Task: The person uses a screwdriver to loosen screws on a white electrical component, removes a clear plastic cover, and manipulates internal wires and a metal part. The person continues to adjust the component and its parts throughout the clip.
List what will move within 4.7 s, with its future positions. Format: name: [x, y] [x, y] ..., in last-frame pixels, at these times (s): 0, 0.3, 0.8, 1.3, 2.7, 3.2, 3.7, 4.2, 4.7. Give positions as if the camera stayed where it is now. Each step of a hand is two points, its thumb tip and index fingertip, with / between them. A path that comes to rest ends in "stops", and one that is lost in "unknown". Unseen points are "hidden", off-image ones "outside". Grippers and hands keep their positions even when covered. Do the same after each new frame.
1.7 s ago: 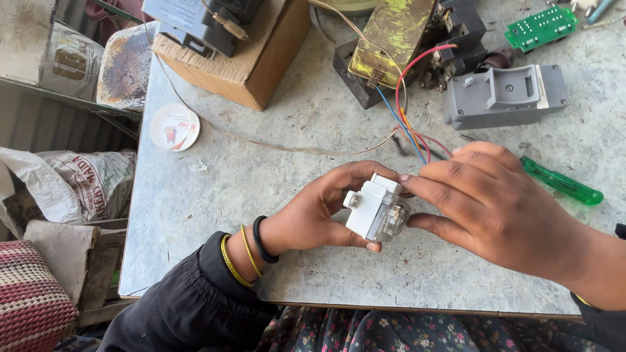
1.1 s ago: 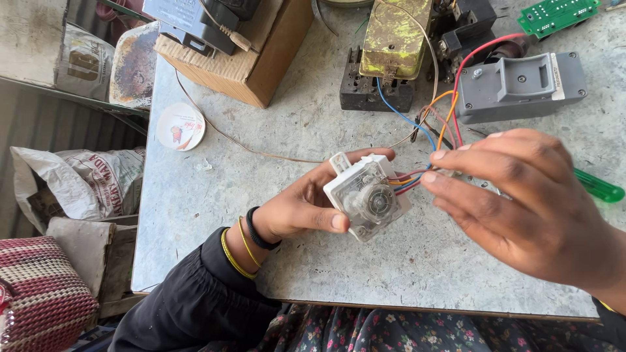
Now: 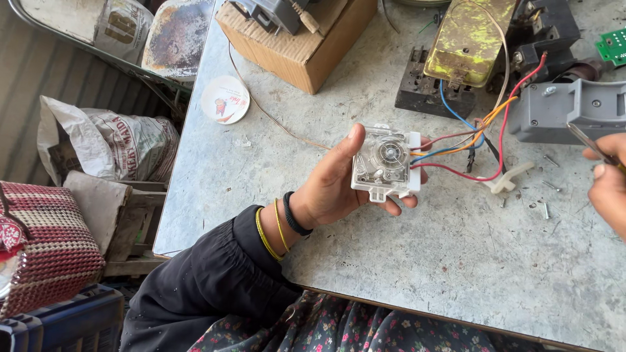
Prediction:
white timer switch with clear cover and wires: [384, 163] [390, 164] [406, 175] [406, 172] [399, 168] stops
green screwdriver handle: hidden hidden hidden hidden [498, 239] [466, 264] [478, 252] [458, 251] [494, 229]
metal screwdriver shaft with yellow collar: hidden [514, 182] [465, 200] [478, 208] [418, 217] [438, 241] [444, 238] [440, 241] [416, 217]
left hand: [353, 122]/[424, 143] [360, 127]/[425, 143] [380, 148]/[435, 148] [405, 167]/[420, 135] [400, 235]/[412, 225] [425, 256]/[423, 247] [424, 253]/[428, 246] [426, 257]/[420, 250] [411, 230]/[417, 212]

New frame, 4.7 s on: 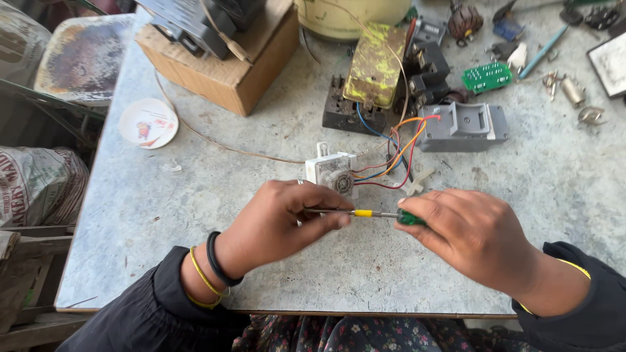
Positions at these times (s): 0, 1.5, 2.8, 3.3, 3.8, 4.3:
green screwdriver handle: [412, 217] [430, 206] [463, 193] [451, 218] [439, 190] [439, 189]
metal screwdriver shaft with yellow collar: [350, 212] [385, 193] [408, 164] [402, 199] [390, 170] [390, 169]
left hand: [348, 226]/[351, 209] [285, 168]/[282, 155] [235, 259]/[239, 263] [244, 243]/[245, 247] [248, 243]/[249, 246] [238, 259]/[240, 261]
right hand: [404, 237]/[404, 208] [405, 217]/[406, 193] [437, 195]/[437, 170] [431, 220]/[423, 195] [412, 199]/[408, 173] [414, 200]/[403, 164]

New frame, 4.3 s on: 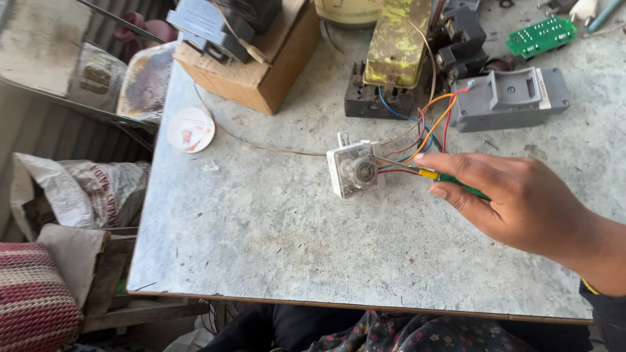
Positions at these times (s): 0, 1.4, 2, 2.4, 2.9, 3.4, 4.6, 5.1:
white timer switch with clear cover and wires: [353, 169] [354, 162] [357, 166] [359, 165] [360, 161] [355, 160] [339, 152] [358, 167]
green screwdriver handle: [464, 186] hidden hidden [472, 211] hidden hidden [433, 199] hidden
metal screwdriver shaft with yellow collar: [405, 166] [400, 199] [397, 198] [403, 197] [397, 190] [403, 189] [377, 188] [391, 205]
left hand: [274, 260]/[277, 262] [347, 202]/[350, 138] [354, 208]/[358, 142] [352, 205]/[359, 142] [360, 204]/[360, 139] [359, 200]/[358, 137] [354, 186]/[337, 131] [372, 208]/[354, 143]
right hand: [435, 200]/[420, 160] [456, 238]/[422, 200] [438, 237]/[409, 199] [442, 219]/[414, 198] [447, 226]/[419, 196] [429, 199]/[413, 190] [435, 226]/[397, 192] [424, 227]/[414, 203]

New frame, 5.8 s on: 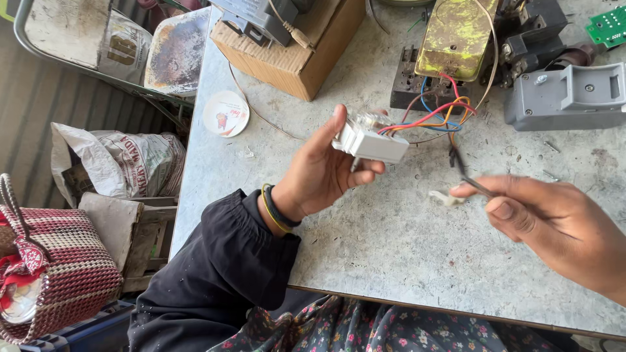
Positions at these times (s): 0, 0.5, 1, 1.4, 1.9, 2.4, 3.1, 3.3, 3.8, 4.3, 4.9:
white timer switch with clear cover and wires: [372, 140] [401, 154] [403, 164] [406, 172] [402, 183] [404, 185] [404, 189] [405, 190] [401, 180] [375, 163] [375, 163]
green screwdriver handle: hidden [529, 203] [514, 227] [547, 220] hidden hidden hidden hidden [519, 220] [513, 221] [485, 267]
metal screwdriver shaft with yellow collar: [478, 187] [489, 170] [492, 163] [484, 191] [461, 192] [455, 197] [455, 202] [457, 200] [465, 189] [456, 197] [361, 252]
left hand: [334, 108]/[383, 124] [360, 130]/[412, 150] [367, 137]/[415, 172] [378, 152]/[417, 169] [383, 165]/[428, 175] [387, 163]/[430, 165] [407, 200]/[427, 156] [415, 204]/[425, 156] [410, 182]/[411, 150] [359, 139]/[357, 106] [389, 276]/[402, 262]
right hand: [490, 208]/[466, 198] [493, 209]/[484, 167] [497, 213]/[485, 153] [505, 215]/[486, 208] [492, 219]/[471, 203] [490, 221]/[465, 207] [485, 221]/[462, 206] [486, 228]/[470, 198] [478, 217]/[480, 188] [481, 231]/[462, 207] [473, 286]/[449, 257]

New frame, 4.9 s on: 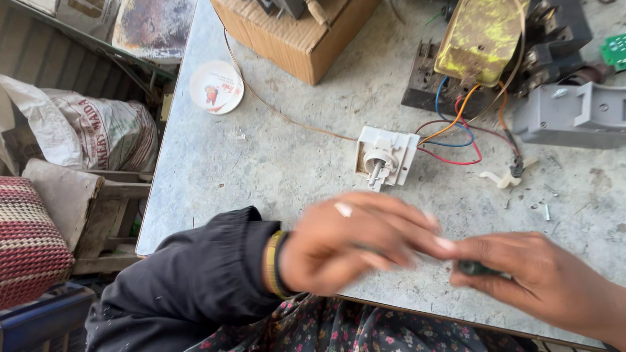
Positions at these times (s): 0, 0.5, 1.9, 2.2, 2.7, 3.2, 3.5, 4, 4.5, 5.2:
white timer switch with clear cover and wires: [386, 156] [386, 156] [386, 156] [386, 156] [403, 162] [387, 168] [380, 174] [385, 166] [391, 179] [393, 180]
green screwdriver handle: [477, 268] [475, 244] [466, 256] [487, 236] [518, 213] [500, 237] [493, 234] [486, 231] [475, 226] [491, 211]
metal screwdriver shaft with yellow collar: [377, 250] [440, 244] [422, 248] [413, 219] [457, 178] [437, 207] [433, 206] [432, 202] [427, 200] [424, 187]
left hand: [407, 277]/[422, 263] [419, 255]/[425, 240] [419, 266]/[413, 250] [374, 190]/[384, 142] [396, 185]/[384, 146] [369, 136]/[404, 126] [385, 161]/[407, 140] [387, 182]/[404, 135] [399, 181]/[406, 158] [400, 180]/[408, 154]
right hand: [465, 286]/[443, 257] [477, 259]/[458, 223] [445, 272]/[446, 244] [464, 247]/[450, 222] [494, 222]/[477, 195] [479, 238]/[463, 216] [484, 239]/[459, 215] [481, 234]/[458, 215] [474, 234]/[448, 213] [471, 232]/[453, 192]

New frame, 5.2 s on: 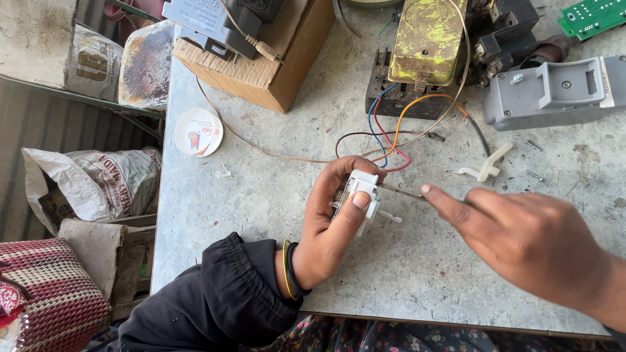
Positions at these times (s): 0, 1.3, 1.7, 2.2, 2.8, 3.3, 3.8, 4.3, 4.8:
white timer switch with clear cover and wires: [358, 198] [357, 195] [359, 196] [360, 200] [364, 200] [357, 201] [364, 209] [359, 209] [354, 211]
green screwdriver handle: [473, 208] [489, 221] [472, 215] [507, 214] [490, 195] [464, 207] [502, 215] [471, 206] [496, 219]
metal screwdriver shaft with yellow collar: [403, 193] [419, 195] [404, 190] [434, 192] [438, 185] [420, 192] [439, 197] [426, 194] [425, 197]
left hand: [363, 197]/[370, 169] [361, 191]/[370, 166] [365, 190]/[371, 167] [364, 197]/[372, 170] [365, 198]/[373, 168] [363, 200]/[368, 171] [369, 209]/[377, 179] [365, 208]/[372, 178] [361, 209]/[367, 179]
right hand: [458, 232]/[432, 194] [458, 237]/[441, 200] [473, 223]/[439, 200] [486, 222]/[492, 200] [474, 212]/[481, 180] [465, 215]/[458, 186] [477, 226]/[476, 195] [469, 221]/[462, 186] [476, 230]/[461, 195]

